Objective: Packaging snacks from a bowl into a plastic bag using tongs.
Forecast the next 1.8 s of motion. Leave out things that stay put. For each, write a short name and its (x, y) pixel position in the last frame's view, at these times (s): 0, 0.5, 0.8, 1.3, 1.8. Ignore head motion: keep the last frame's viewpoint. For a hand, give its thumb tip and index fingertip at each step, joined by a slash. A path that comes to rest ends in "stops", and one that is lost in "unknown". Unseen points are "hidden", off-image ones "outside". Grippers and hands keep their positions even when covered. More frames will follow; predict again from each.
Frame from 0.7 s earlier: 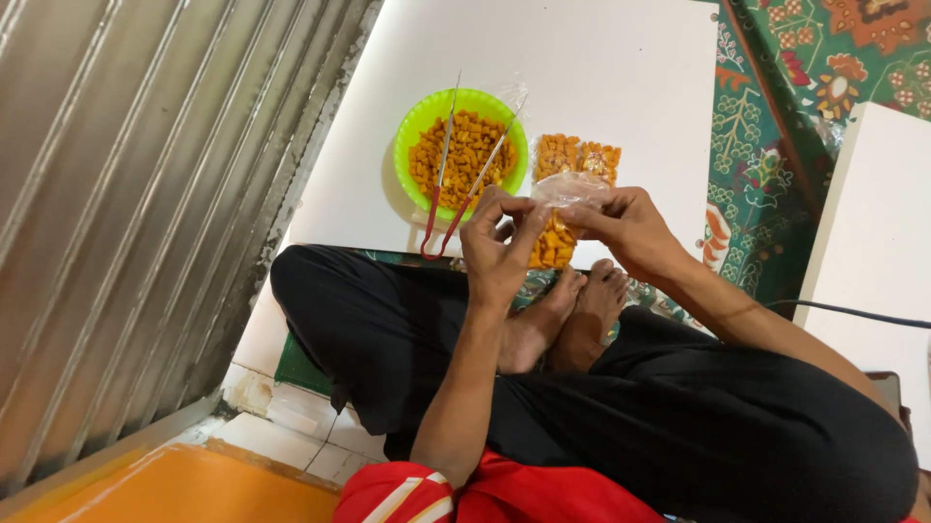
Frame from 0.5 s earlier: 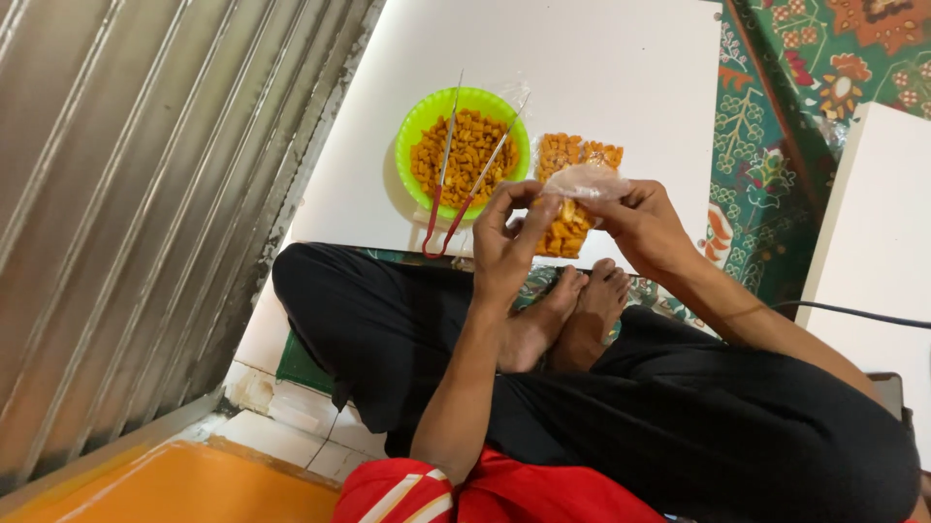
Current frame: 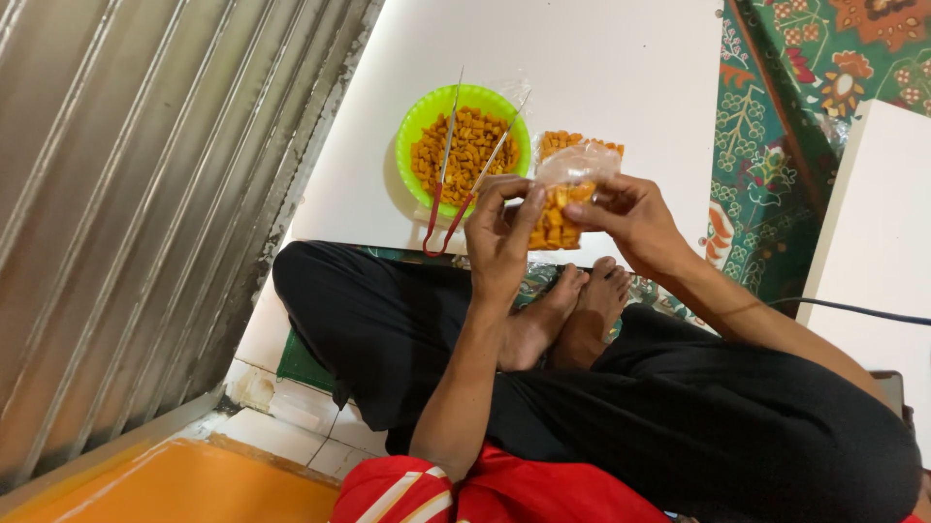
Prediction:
left hand: (539, 189)/(539, 188) (562, 207)/(552, 200) (582, 228)/(560, 182) (572, 227)/(549, 185) (566, 239)/(554, 189)
right hand: (562, 211)/(562, 186) (591, 174)/(582, 176) (590, 185)/(588, 192) (579, 191)/(581, 185) (548, 227)/(553, 202)

